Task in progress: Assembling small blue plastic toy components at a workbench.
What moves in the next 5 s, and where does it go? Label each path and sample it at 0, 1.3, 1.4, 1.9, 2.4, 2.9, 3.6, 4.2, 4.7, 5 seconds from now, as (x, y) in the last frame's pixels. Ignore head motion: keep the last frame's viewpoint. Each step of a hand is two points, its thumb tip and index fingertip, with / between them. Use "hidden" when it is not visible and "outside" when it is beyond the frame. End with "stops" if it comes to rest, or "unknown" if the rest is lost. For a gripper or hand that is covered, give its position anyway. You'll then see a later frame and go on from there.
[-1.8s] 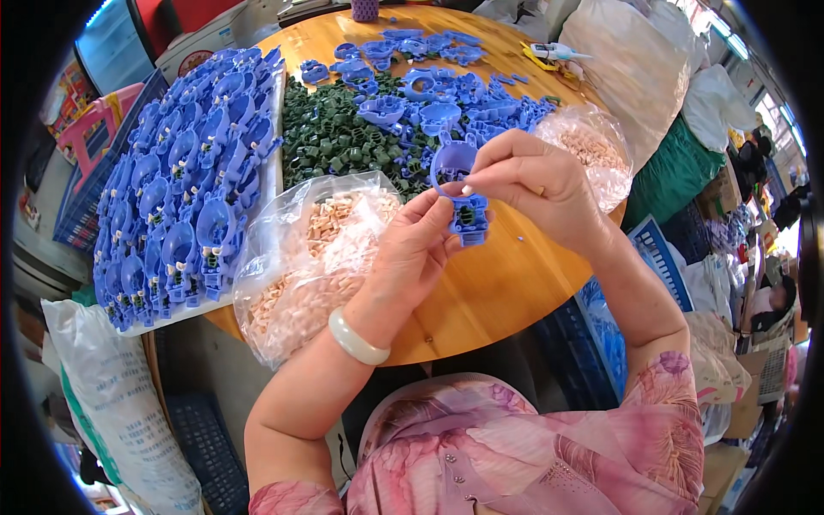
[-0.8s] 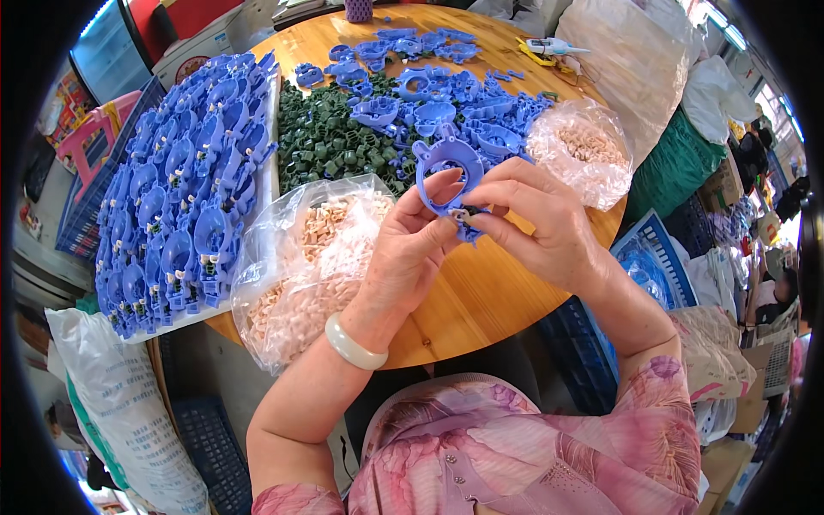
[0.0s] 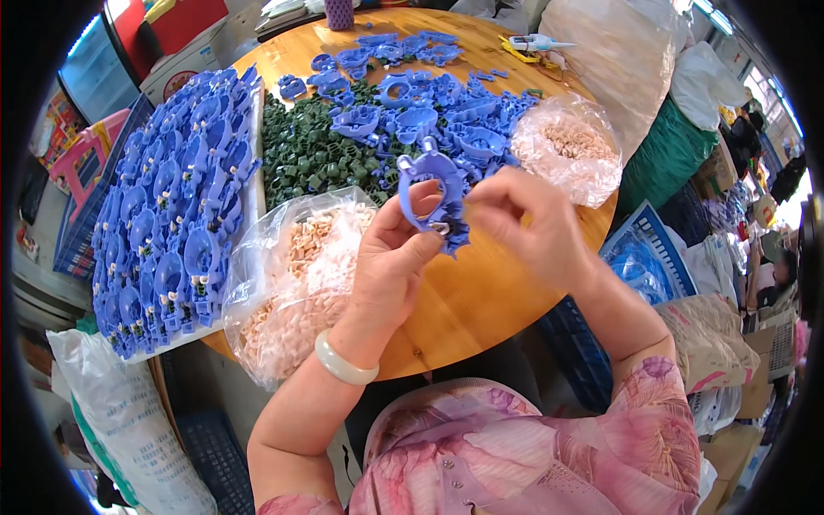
blue ring-shaped toy shell: (435, 203) (442, 200) (444, 200) (452, 205) (455, 207) (455, 207) (463, 214) (463, 194) (460, 215) (450, 220)
small beige peg: (439, 228) (440, 220) (441, 221) (453, 230) (458, 234) (457, 234) (455, 238) hidden hidden hidden
small beige peg: hidden (508, 193) (501, 199) (473, 216) (477, 216) (471, 216) (481, 232) hidden hidden hidden
left hand: (439, 234)/(427, 186) (430, 214)/(442, 191) (433, 214)/(442, 189) (443, 227)/(446, 189) (456, 242)/(449, 190) (459, 244)/(451, 191) (448, 228)/(465, 194) (491, 278)/(498, 221) (479, 271)/(500, 229) (436, 220)/(445, 194)
right hand: (474, 217)/(478, 206) (517, 186)/(506, 187) (514, 194)/(503, 196) (489, 224)/(483, 211) (485, 226)/(478, 206) (485, 224)/(482, 209) (480, 172)/(471, 158) (465, 175)/(459, 177) (463, 198)/(450, 208) (457, 198)/(450, 212)

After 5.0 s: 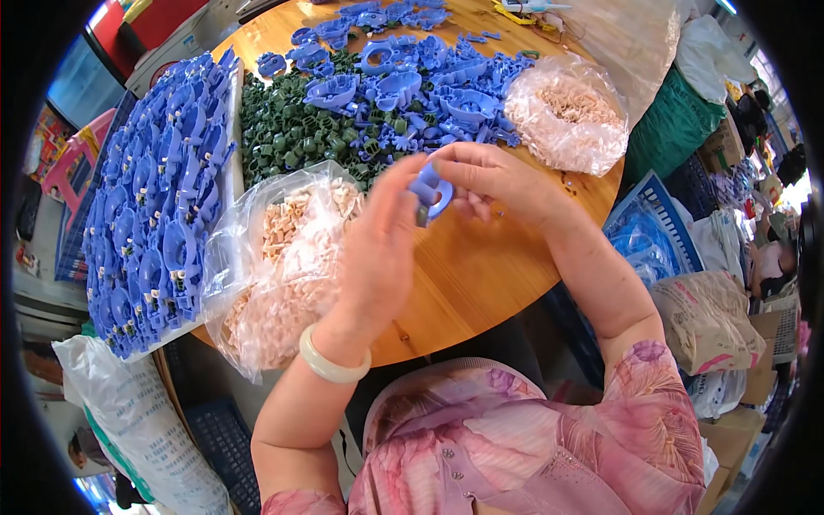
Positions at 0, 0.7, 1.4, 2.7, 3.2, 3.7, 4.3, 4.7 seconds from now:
blue ring-shaped toy shell: (431, 193) (425, 196) (401, 182) (420, 199) (426, 209) (432, 214) stops
small blue toy arm: hidden hidden hidden (420, 174) (408, 192) (414, 197) (409, 203) (429, 183)
left hand: (413, 194)/(425, 164) (386, 178)/(412, 161) (350, 173)/(372, 153) (378, 179)/(395, 161) (386, 184)/(409, 169) (393, 184)/(417, 173) stops
right hand: (438, 168)/(434, 184) (433, 173)/(447, 188) (465, 166)/(461, 151) (425, 187)/(408, 161) (425, 193)/(415, 182) (430, 191)/(423, 185) (429, 203)/(422, 199) (439, 185)/(432, 170)

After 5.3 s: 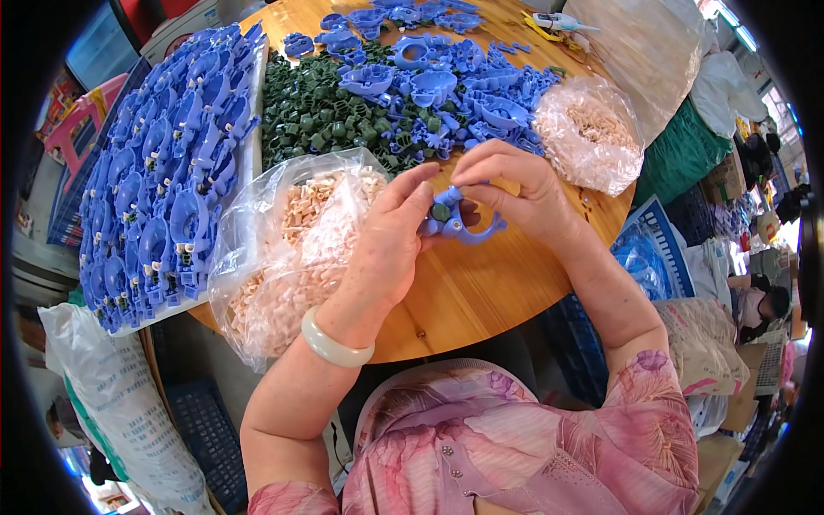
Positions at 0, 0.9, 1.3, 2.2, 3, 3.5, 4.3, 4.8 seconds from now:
blue ring-shaped toy shell: (458, 216) (438, 186) (438, 186) (443, 188) (439, 190) (441, 191) (438, 192) (437, 196)
small blue toy arm: (455, 192) (432, 164) (433, 164) (438, 168) (443, 169) (443, 169) stops
small blue toy arm: hidden hidden hidden (525, 163) (457, 201) (452, 203) (455, 201) (443, 212)
left hand: (424, 180)/(436, 168) (393, 165)/(412, 151) (395, 165)/(413, 151) (401, 167)/(418, 152) (403, 170)/(420, 153) (404, 171)/(418, 156) (401, 171)/(416, 155) (405, 175)/(421, 161)
right hand: (470, 193)/(464, 182) (500, 172)/(488, 152) (496, 196)/(488, 182) (525, 168)/(516, 150) (475, 188)/(472, 180) (472, 191)/(473, 186) (463, 211)/(462, 189) (462, 219)/(450, 204)

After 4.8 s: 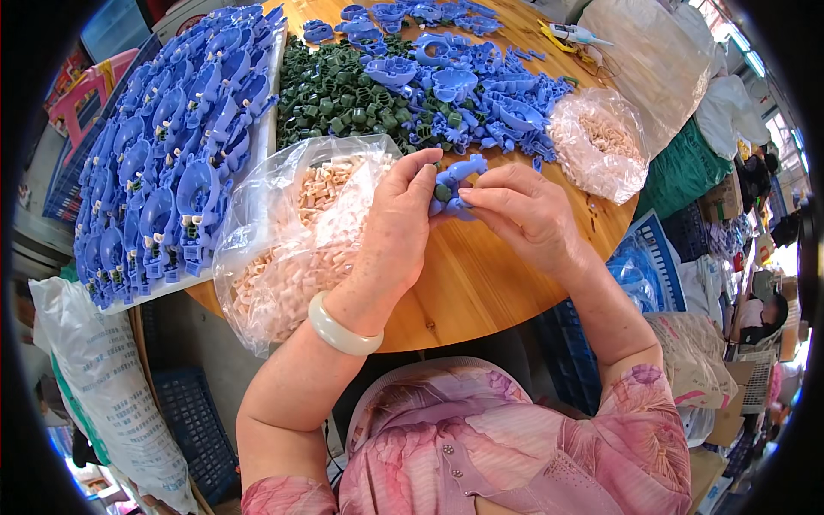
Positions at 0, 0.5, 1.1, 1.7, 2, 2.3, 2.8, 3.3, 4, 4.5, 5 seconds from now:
small blue toy arm: (460, 169) (462, 176) (465, 174) (468, 178) (466, 172) (463, 172) (466, 173) (468, 180) stops
small blue toy arm: (461, 203) (458, 212) (476, 203) (473, 209) (480, 203) (479, 204) (479, 204) (464, 215) (465, 216) (484, 204) (469, 223)
right hand: (478, 213)/(469, 197) (478, 225)/(465, 210) (479, 214)/(474, 195) (478, 220)/(473, 201) (485, 214)/(479, 191) (488, 213)/(481, 195) (485, 217)/(477, 198) (479, 230)/(472, 214) (482, 230)/(471, 212) (487, 215)/(480, 195) (490, 223)/(476, 207)

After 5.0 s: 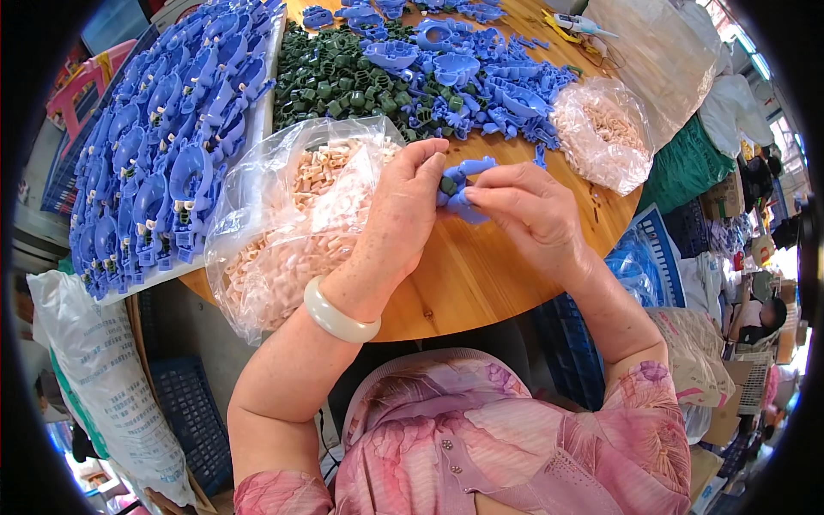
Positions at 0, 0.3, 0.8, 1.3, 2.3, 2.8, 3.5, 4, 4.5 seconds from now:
blue ring-shaped toy shell: (460, 187) (459, 189) (468, 175) (490, 178) (182, 146) (87, 94) (127, 60) (147, 54) hidden
small blue toy arm: (470, 209) (467, 212) (478, 190) (480, 199) hidden hidden hidden hidden hidden
left hand: (435, 153)/(446, 146) (436, 156)/(446, 148) (429, 140)/(448, 129) (451, 148)/(460, 139) (154, 141)/(159, 120) (78, 102)/(67, 107) (116, 60)/(103, 65) (142, 56)/(128, 57) (138, 21)/(135, 20)
right hand: (491, 209)/(477, 192) (486, 212)/(473, 199) (520, 161)/(512, 141) (519, 192)/(527, 172) (499, 187)/(498, 183) (497, 196)/(496, 196) (499, 189)/(499, 190) (498, 192)/(498, 192) (491, 190)/(490, 188)

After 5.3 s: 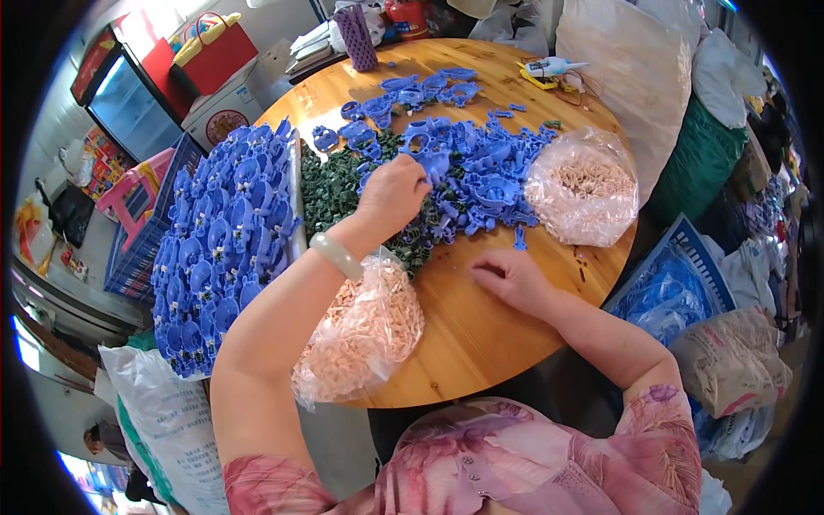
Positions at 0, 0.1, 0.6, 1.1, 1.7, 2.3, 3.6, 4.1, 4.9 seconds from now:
blue ring-shaped toy shell: hidden hidden (478, 265) (412, 226) (409, 231) (424, 234) (457, 235) (474, 275) (419, 234)
dark green plastic insert: hidden hidden hidden hidden (447, 214) (429, 256) hidden hidden (429, 252)
left hand: (425, 186)/(420, 180) (429, 193)/(427, 185) (452, 271)/(467, 254) (399, 236)/(411, 216) (398, 239)/(407, 219) (417, 250)/(421, 224) (436, 250)/(454, 247) (456, 248)/(463, 241) (405, 240)/(421, 221)
right hand: (475, 276)/(472, 269) (480, 248)/(476, 238) (478, 240)/(473, 241) (451, 201)/(445, 197) (456, 222)/(442, 208) (456, 271)/(439, 262) (358, 297)/(354, 297) (345, 290)/(338, 289) (456, 221)/(445, 216)

